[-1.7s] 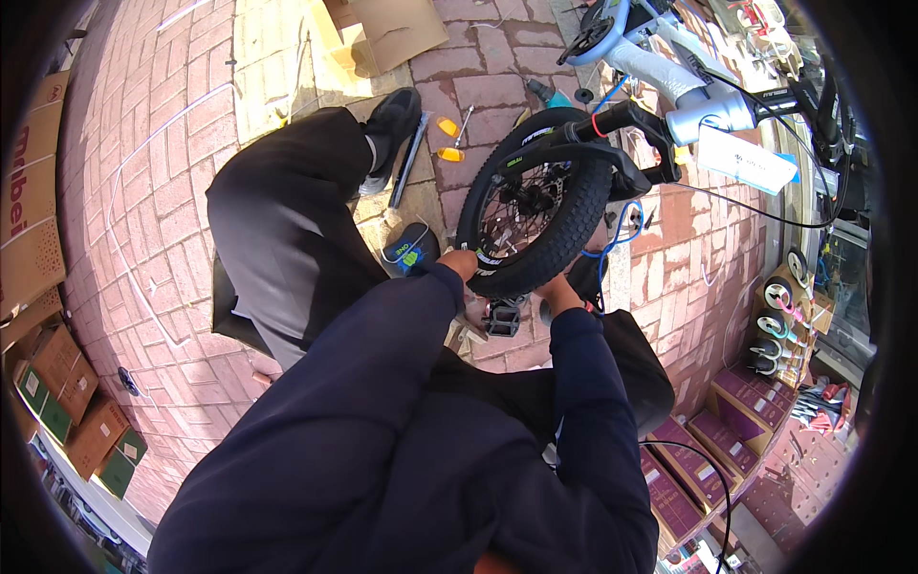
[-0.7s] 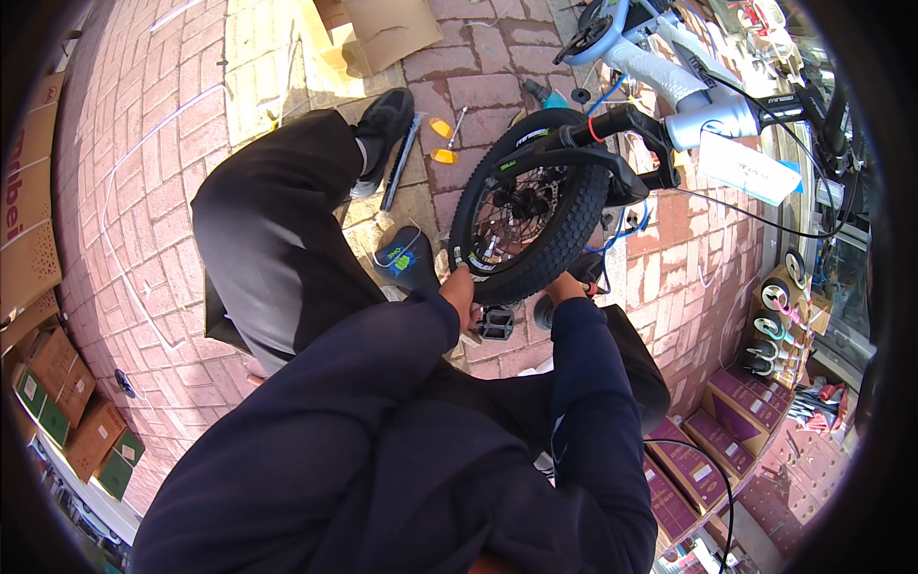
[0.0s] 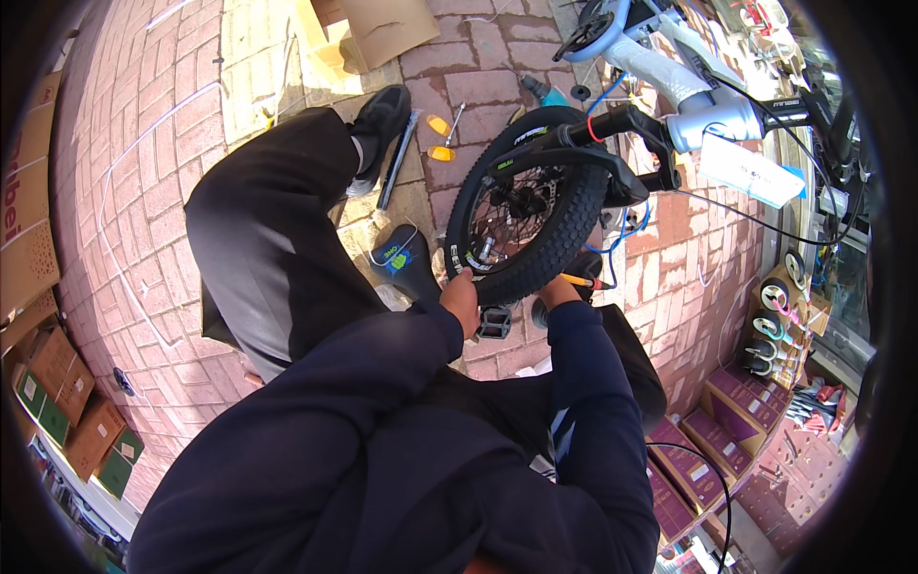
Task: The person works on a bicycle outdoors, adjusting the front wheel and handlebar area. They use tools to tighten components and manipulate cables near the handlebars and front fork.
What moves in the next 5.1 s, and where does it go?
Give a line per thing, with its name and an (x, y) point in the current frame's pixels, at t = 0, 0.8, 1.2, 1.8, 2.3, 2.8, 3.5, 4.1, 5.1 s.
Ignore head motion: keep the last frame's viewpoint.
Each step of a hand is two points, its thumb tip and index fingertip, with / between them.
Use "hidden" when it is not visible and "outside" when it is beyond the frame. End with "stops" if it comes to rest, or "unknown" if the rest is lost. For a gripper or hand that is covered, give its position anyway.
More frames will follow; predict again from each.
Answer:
left hand: (467, 265)/(476, 283) (464, 268)/(475, 284) (464, 266)/(478, 282) (465, 269)/(479, 283) (466, 270)/(481, 282) (466, 270)/(479, 283) (525, 238)/(511, 241) (527, 274)/(520, 247) (566, 298)/(547, 271)
right hand: (513, 259)/(509, 243) (515, 256)/(512, 240) (514, 257)/(511, 241) (509, 261)/(506, 245) (504, 266)/(501, 251) (503, 265)/(501, 250) (567, 248)/(575, 258) (538, 269)/(548, 275) (574, 266)/(575, 265)

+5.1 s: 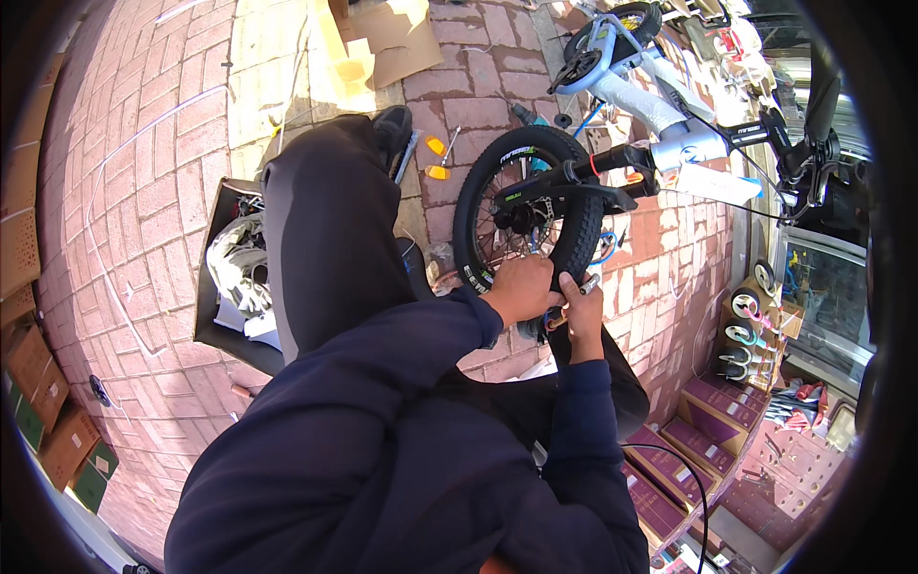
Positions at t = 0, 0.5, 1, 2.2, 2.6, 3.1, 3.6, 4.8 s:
light blue children's bicycle: (661, 155) (654, 155) (647, 149) (632, 144) (636, 142) (639, 148) (652, 153) (632, 152)
left hand: (558, 299)/(541, 276) (557, 294)/(533, 272) (550, 284)/(531, 268) (492, 260)/(488, 257) (493, 261)/(493, 257) (495, 268)/(503, 263) (499, 267)/(500, 263) (493, 268)/(489, 266)
right hand: (565, 270)/(564, 271) (569, 284)/(567, 290) (559, 278)/(559, 290) (561, 278)/(557, 273) (560, 279)/(557, 277) (561, 280)/(555, 276) (567, 279)/(561, 276) (559, 280)/(553, 275)

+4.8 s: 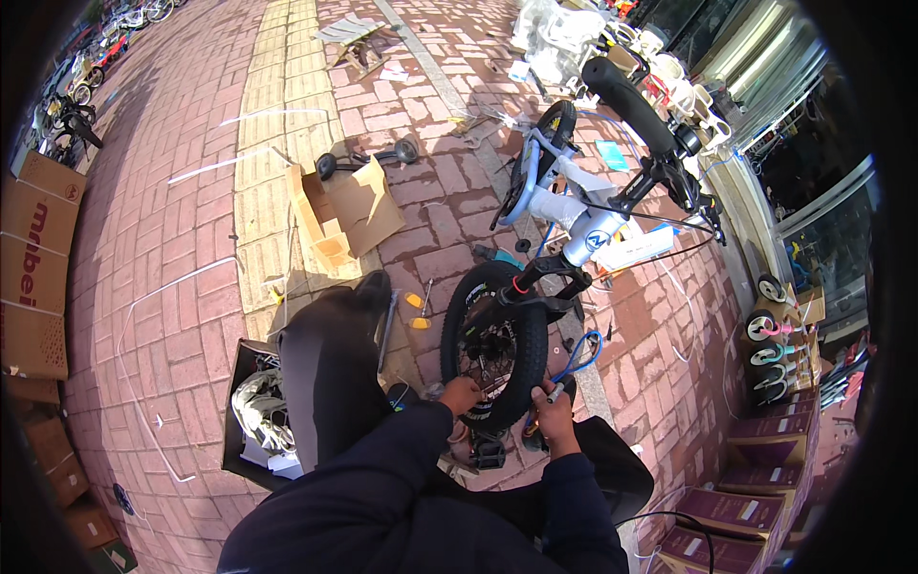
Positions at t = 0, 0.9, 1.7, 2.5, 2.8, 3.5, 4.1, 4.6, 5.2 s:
light blue children's bicycle: (575, 254) (575, 253) (576, 253) (575, 253) (576, 250) (576, 246) (576, 245) (571, 243) (550, 239)
blue air hose with tire inflator: (571, 369) (571, 369) (571, 369) (571, 369) (570, 368) (568, 369) (569, 368) (570, 369) (558, 392)
left hand: (483, 395)/(480, 394) (483, 396)/(482, 394) (483, 394)/(482, 394) (483, 396)/(482, 393) (483, 395)/(481, 395) (480, 394)/(480, 394) (480, 394)/(478, 391) (480, 393)/(477, 391) (471, 319)/(468, 336)
right hand: (533, 390)/(530, 387) (534, 389)/(530, 384) (532, 390)/(530, 384) (533, 389)/(530, 385) (533, 388)/(530, 385) (533, 385)/(529, 385) (533, 385)/(528, 383) (530, 383)/(526, 382) (479, 384)/(484, 384)

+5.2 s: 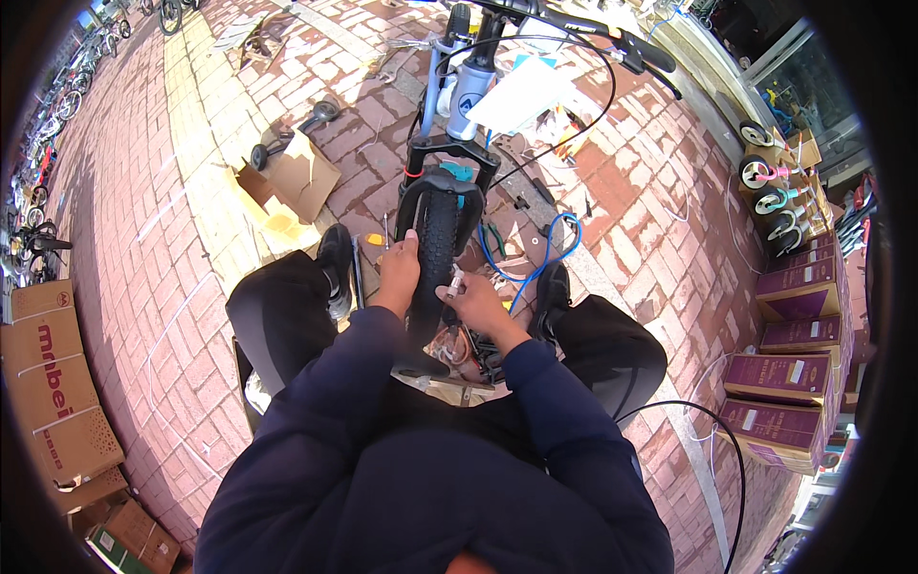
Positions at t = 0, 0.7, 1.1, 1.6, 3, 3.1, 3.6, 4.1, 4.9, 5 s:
blue air hose with tire inflator: (528, 278) (517, 277) (539, 243) (558, 248) (542, 253) (545, 257) (549, 235) stops
metal hex key: hidden hidden hidden hidden hidden hidden hidden hidden (458, 214) (408, 178)
left hand: (409, 233)/(419, 252) (417, 233)/(413, 254) (419, 234)/(414, 254) outside (430, 174)/(413, 149) (429, 170)/(413, 149) (428, 170)/(412, 151) (428, 177)/(415, 151) (428, 207)/(436, 204) (373, 172)/(378, 178)
right hand: (437, 293)/(447, 293) (450, 332)/(457, 329) (477, 270)/(481, 264) (485, 291)/(481, 279) (488, 364)/(489, 358) (492, 364)/(490, 359) (481, 317)/(485, 321) (473, 312)/(477, 309) (484, 234)/(484, 234) (464, 234)/(466, 212)

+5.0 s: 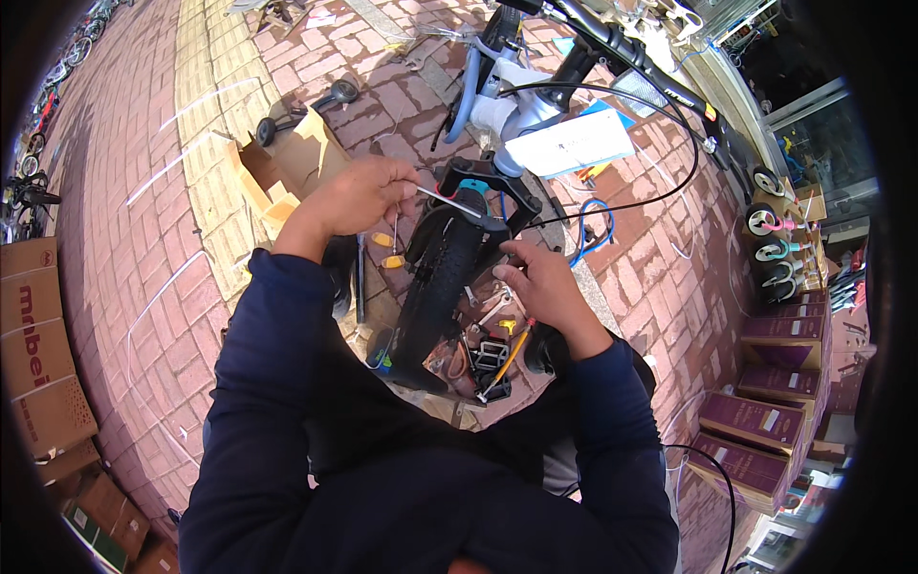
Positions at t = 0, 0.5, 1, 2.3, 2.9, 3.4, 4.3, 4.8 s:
light blue children's bicycle: (512, 155) (521, 170) stops
metal hex key: (448, 201) (419, 225) (415, 244) (369, 253) (368, 248) (368, 249) (403, 262) (402, 247)
left hand: (409, 188)/(413, 195) (408, 220)/(405, 218) (404, 240)/(405, 248) (415, 258)/(417, 263) (414, 258)/(414, 256) (412, 261)/(414, 260) (403, 256)/(410, 266) (388, 243)/(385, 245)
right hand: (498, 271)/(502, 245) (487, 306)/(487, 278) (501, 299)/(515, 273) stops

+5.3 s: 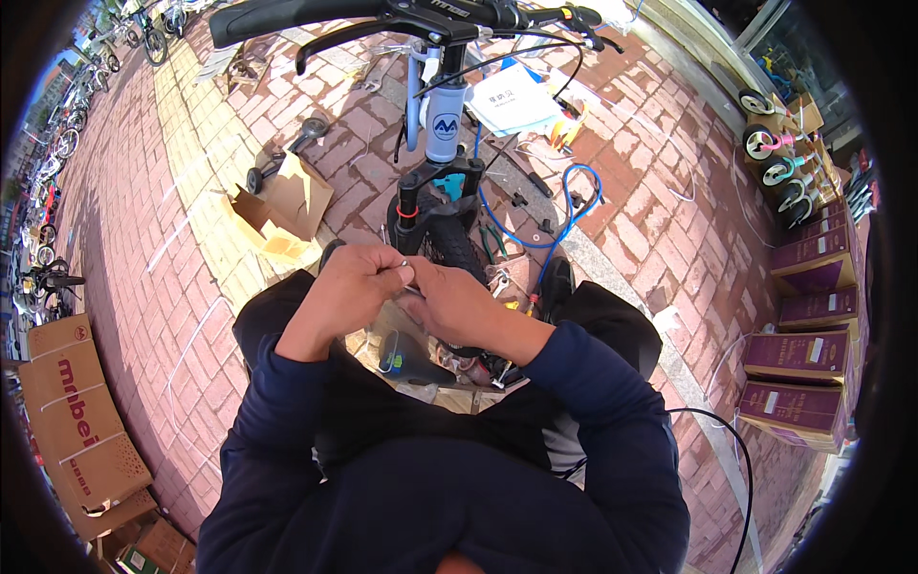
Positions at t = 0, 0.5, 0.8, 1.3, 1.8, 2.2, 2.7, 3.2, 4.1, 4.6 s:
light blue children's bicycle: (442, 151) (434, 149) (410, 156) (418, 153) (427, 136) (444, 135) (445, 147) (444, 150) (444, 146) (422, 162)
metal hex key: (407, 276) (453, 272) (415, 326) (428, 305) hidden hidden hidden hidden (467, 331) (606, 46)
left hand: (397, 261)/(389, 269) (248, 14)/(279, 11) (215, 12)/(249, 0) outside outside outside (402, 186)/(383, 151) (424, 148)/(420, 170) (423, 139)/(418, 167) (404, 162)/(404, 188)
right hand: (412, 297)/(421, 269) (429, 302)/(456, 284) (404, 352)/(420, 333) (405, 322)/(421, 306) (412, 276)/(409, 276) (422, 274)/(417, 273) (424, 278)/(421, 275) (429, 272)/(422, 278) (465, 347)/(472, 341) (551, 50)/(559, 38)

